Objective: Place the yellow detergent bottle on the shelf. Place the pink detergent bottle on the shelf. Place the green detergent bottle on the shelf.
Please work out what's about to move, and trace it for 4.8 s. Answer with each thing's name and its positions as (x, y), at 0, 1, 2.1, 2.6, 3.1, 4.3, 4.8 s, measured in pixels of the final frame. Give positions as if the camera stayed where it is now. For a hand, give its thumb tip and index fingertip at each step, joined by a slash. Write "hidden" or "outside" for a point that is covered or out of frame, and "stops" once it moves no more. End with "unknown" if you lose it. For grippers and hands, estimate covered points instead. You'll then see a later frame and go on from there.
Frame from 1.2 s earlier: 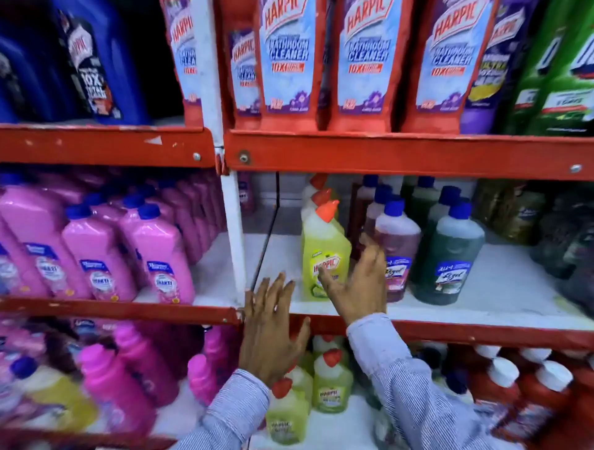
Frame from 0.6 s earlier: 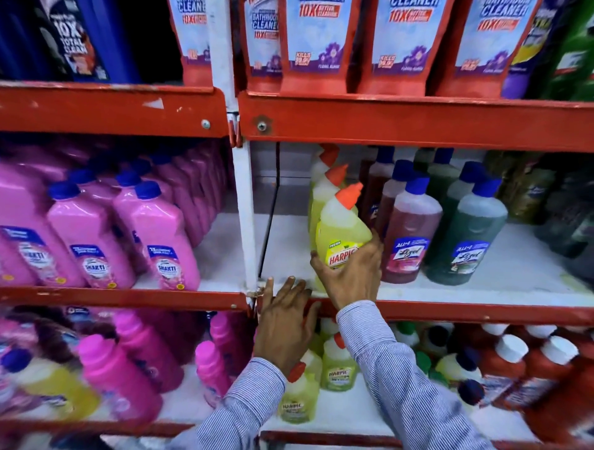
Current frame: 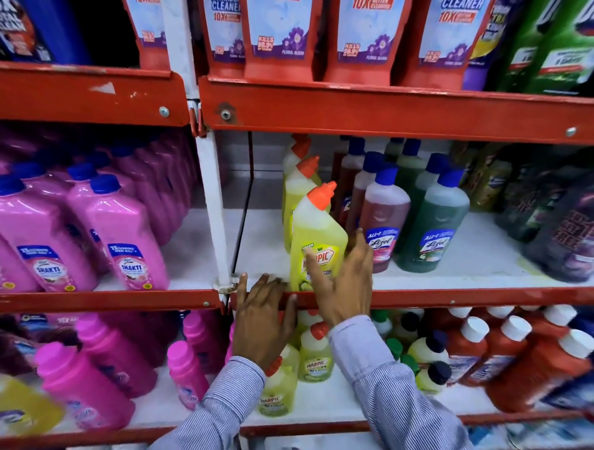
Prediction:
pink Lizol bottle: (381, 221) (387, 231) (389, 237) stops
green Lizol bottle: (434, 223) (434, 223) (447, 233) (453, 238) stops
left hand: (292, 297)/(287, 290) (295, 297)/(285, 287) (294, 296)/(287, 290) (297, 293)/(293, 288) (311, 286)/(297, 264) (365, 287)/(355, 277) (380, 276)/(360, 266)
right hand: (309, 250)/(359, 231) (357, 264)/(405, 250) (412, 265)/(462, 249) (411, 277)/(421, 259) (335, 292)/(332, 264) (389, 291)/(407, 261) (388, 293)/(398, 262)

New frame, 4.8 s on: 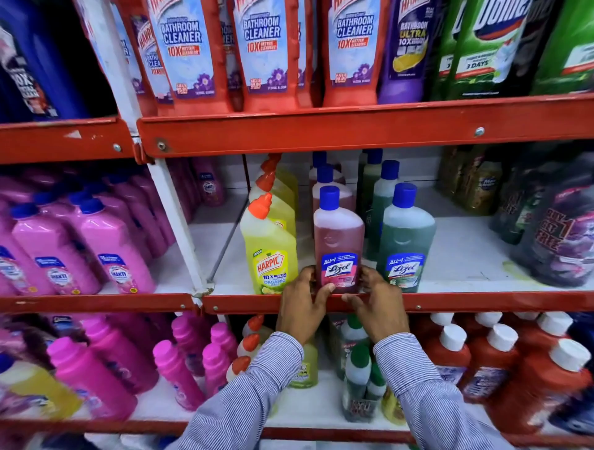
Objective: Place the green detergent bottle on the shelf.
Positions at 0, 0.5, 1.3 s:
left hand: (334, 280)/(319, 271) (340, 281)/(320, 267) (399, 284)/(380, 271)
right hand: (345, 296)/(356, 266) (348, 294)/(359, 266) (416, 292)/(419, 267)

